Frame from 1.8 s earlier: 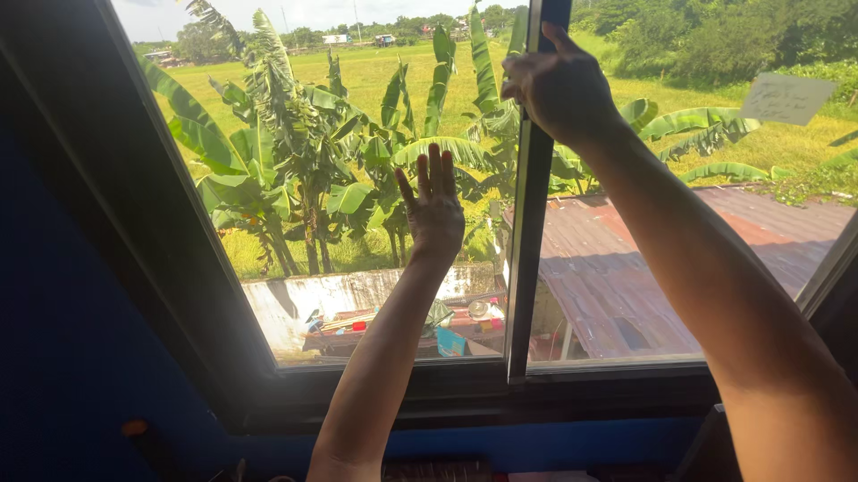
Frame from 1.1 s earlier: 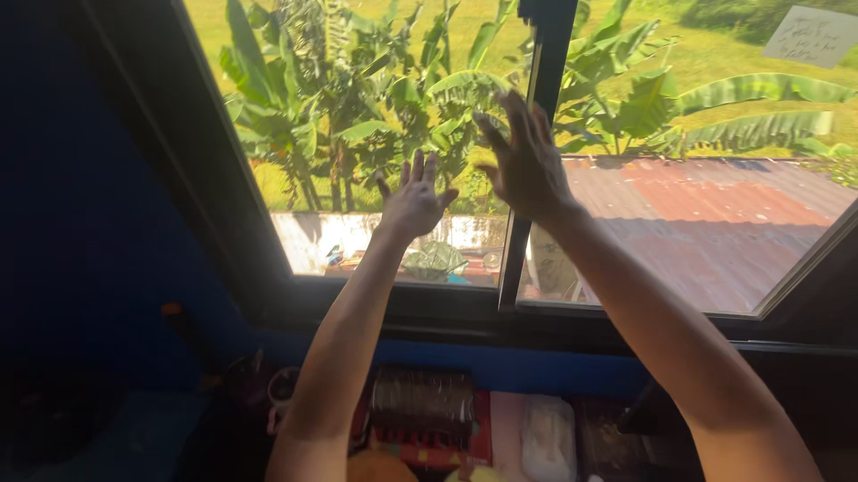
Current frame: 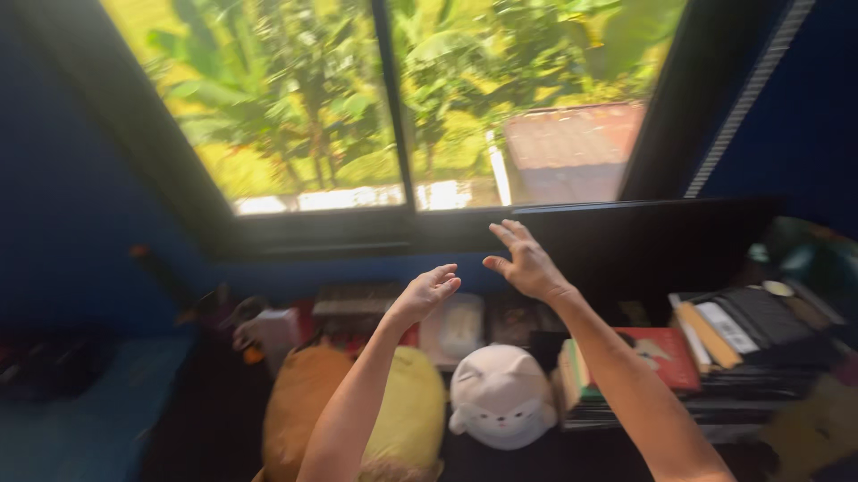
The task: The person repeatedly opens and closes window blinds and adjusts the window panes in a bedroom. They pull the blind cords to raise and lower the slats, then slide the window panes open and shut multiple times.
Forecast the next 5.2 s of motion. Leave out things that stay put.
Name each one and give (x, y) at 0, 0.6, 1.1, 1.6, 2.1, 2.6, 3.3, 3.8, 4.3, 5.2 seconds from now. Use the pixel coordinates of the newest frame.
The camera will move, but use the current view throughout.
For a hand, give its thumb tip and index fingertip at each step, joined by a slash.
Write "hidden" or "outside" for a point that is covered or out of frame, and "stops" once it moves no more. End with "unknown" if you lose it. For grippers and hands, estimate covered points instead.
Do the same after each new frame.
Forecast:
white beaded blind cord: (751, 96) (751, 96) (714, 10) outside outside outside (638, 25) (685, 5) outside (684, 13)
left hand: (457, 281)/(454, 266) (598, 173)/(597, 164) (603, 118)/(605, 101) (596, 127)/(603, 126) (602, 77)/(610, 69) (563, 139)/(563, 127) (559, 213)/(567, 216) (566, 207)/(563, 208) (599, 58)/(599, 57) (582, 107)/(586, 92)
right hand: (487, 262)/(496, 225) (711, 95)/(716, 89) (633, 79)/(622, 85) (617, 53)/(601, 47) (582, 113)/(575, 122) (574, 79)/(566, 88) (637, 45)/(638, 28) (608, 53)/(606, 46) (568, 132)/(554, 121) (574, 140)/(560, 139)

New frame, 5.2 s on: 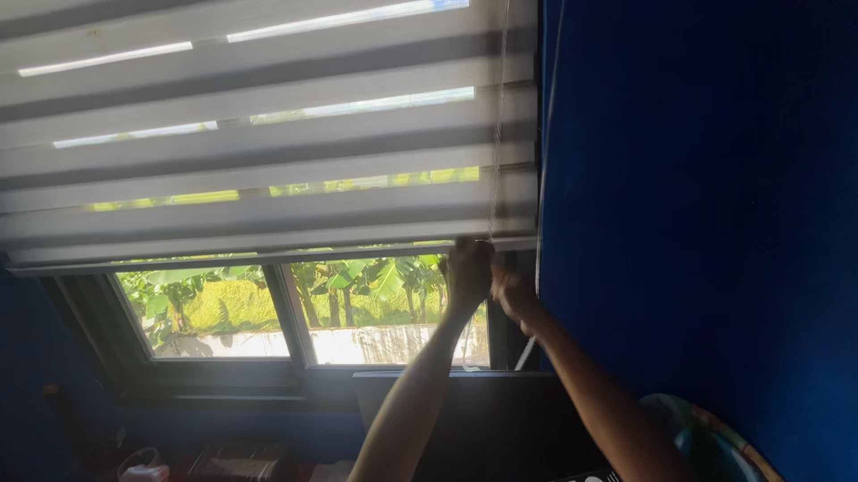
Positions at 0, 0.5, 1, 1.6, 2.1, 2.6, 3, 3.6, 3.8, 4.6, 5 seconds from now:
white zebra roller blind: (275, 131) (277, 158) (316, 209) (349, 289) (362, 319) (386, 328) (378, 319) (342, 357) (342, 357) hidden hidden
white beaded blind cord: (493, 201) (486, 210) (530, 241) (542, 294) (583, 295) (564, 312) (541, 276) hidden hidden hidden hidden
left hand: (485, 258)/(489, 246) (472, 226)/(486, 222) (506, 344)/(508, 347) (537, 324)/(541, 326) (549, 270)/(551, 268) (517, 320)/(516, 313) (534, 329)/(537, 321) (311, 437)/(315, 420) outside unknown
right hand: (488, 285)/(479, 284) (483, 299)/(478, 307) (530, 249)/(517, 259) (543, 252)/(530, 238) (551, 308)/(536, 308) (556, 280)/(544, 292) (534, 329)/(549, 319) (329, 418)/(338, 373) outside/(176, 480) outside outside

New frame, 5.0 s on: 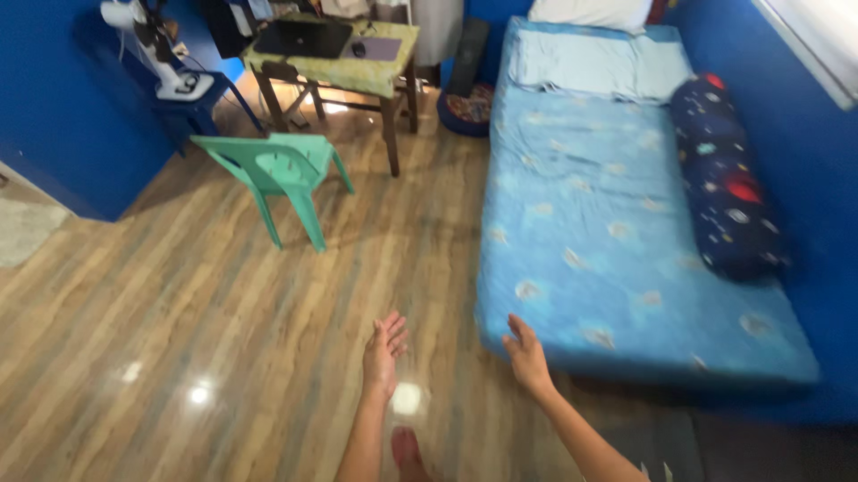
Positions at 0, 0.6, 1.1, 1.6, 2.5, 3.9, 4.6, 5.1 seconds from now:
white zebra roller blind: (818, 40) (818, 40) (818, 40) (818, 40) (818, 40) outside outside outside
left hand: (377, 322)/(397, 315) (425, 139)/(440, 145) (507, 79)/(521, 90) (617, 32)/(627, 48) outside outside outside outside
right hand: (506, 336)/(513, 315) (544, 183)/(551, 169) (597, 87)/(609, 82) (721, 46)/(734, 46) outside outside outside outside

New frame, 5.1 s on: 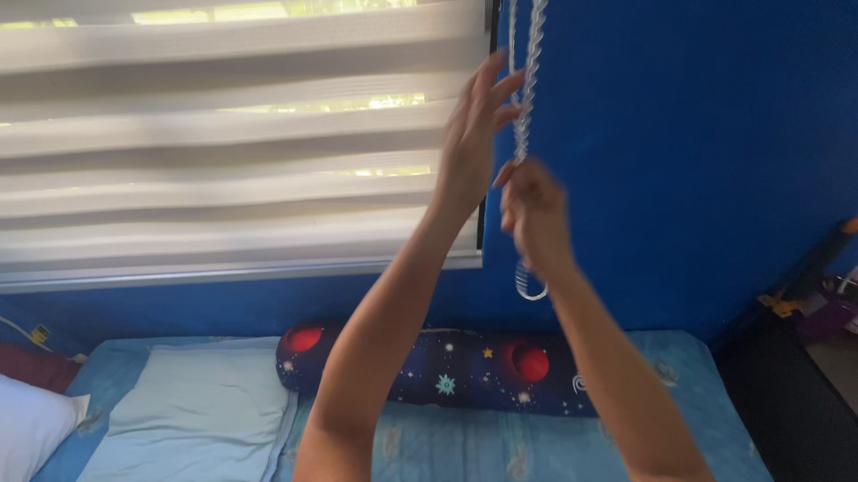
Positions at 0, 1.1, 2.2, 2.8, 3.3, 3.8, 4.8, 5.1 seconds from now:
white zebra roller blind: (241, 141) (105, 52) outside outside outside hidden hidden hidden
white beaded blind cord: (523, 147) (514, 85) (527, 98) (505, 138) (459, 172) (470, 162) (463, 169) (496, 156)
left hand: (485, 93)/(507, 66) (505, 123)/(518, 131) (462, 220)/(475, 208) (466, 292)/(475, 292) (461, 222)/(466, 206) (416, 210)/(434, 185) (458, 237)/(463, 248) (470, 331)/(472, 338)
right hand: (514, 175)/(502, 193) (573, 174)/(524, 155) (515, 141)/(498, 154) (510, 149)/(488, 153) (456, 264)/(442, 247) (459, 246)/(454, 272) (446, 296)/(434, 290) (489, 186)/(474, 198)

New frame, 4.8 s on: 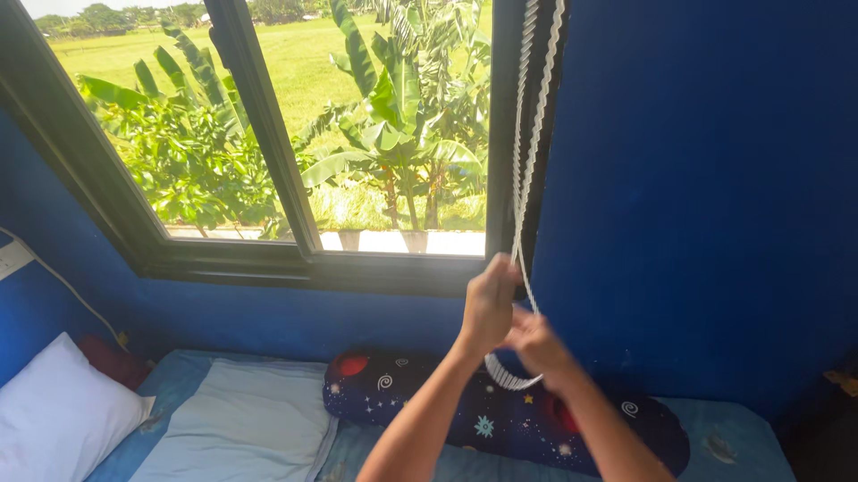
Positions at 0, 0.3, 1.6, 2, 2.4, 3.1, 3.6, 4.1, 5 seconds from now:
white beaded blind cord: (520, 214) (550, 203) (527, 192) (532, 170) (540, 175) (537, 144) stops
left hand: (513, 270)/(517, 281) (519, 362)/(522, 368) (512, 231)/(522, 225) (505, 335)/(512, 332) (478, 255)/(484, 246) (466, 191)/(464, 163) (472, 150)/(465, 106) (489, 84)/(481, 36) (519, 81)/(515, 51)
right hand: (498, 327)/(487, 322) (544, 226)/(530, 236) (494, 329)/(484, 341) (537, 199)/(519, 198) (525, 234)/(514, 240) (494, 162)/(500, 119) (489, 175)/(513, 112) (504, 180)/(518, 121) (493, 137)/(494, 89)

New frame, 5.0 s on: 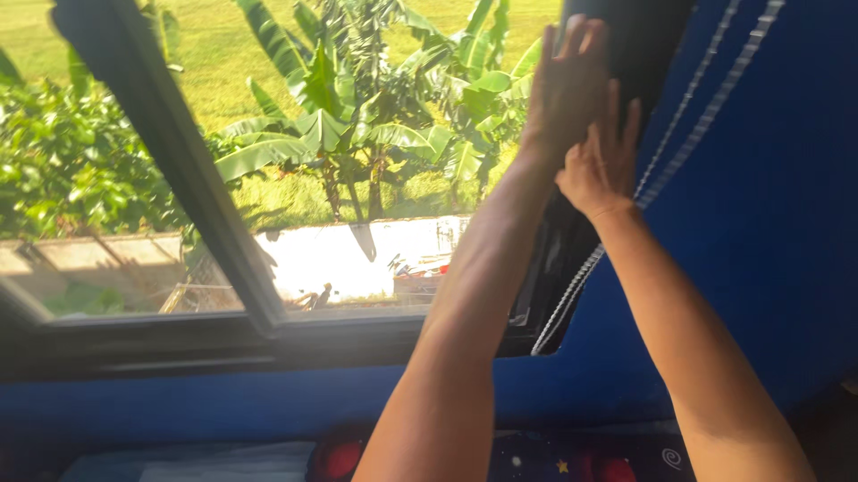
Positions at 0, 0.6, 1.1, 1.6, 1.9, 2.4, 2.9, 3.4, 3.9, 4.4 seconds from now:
black-framed sliding window pane: (362, 134) (362, 134) (362, 134) (362, 134) (362, 134) (362, 134) (375, 96) (321, 105) (277, 173) (269, 190)
left hand: (597, 79)/(592, 36) (604, 76)/(596, 63) (176, 61)/(158, 65) (162, 39)/(167, 62) (156, 19)/(136, 23) (165, 44)/(161, 33) (216, 95)/(168, 67) (168, 113)/(106, 87) (494, 250)/(503, 223) (440, 240)/(434, 231)
right hand: (556, 156)/(572, 93) (556, 169)/(582, 85) (569, 165)/(601, 80) (570, 167)/(607, 89) (572, 167)/(613, 84) (595, 171)/(620, 103) (588, 163)/(618, 98) (575, 185)/(607, 96) (582, 198)/(597, 115) (580, 202)/(601, 136)

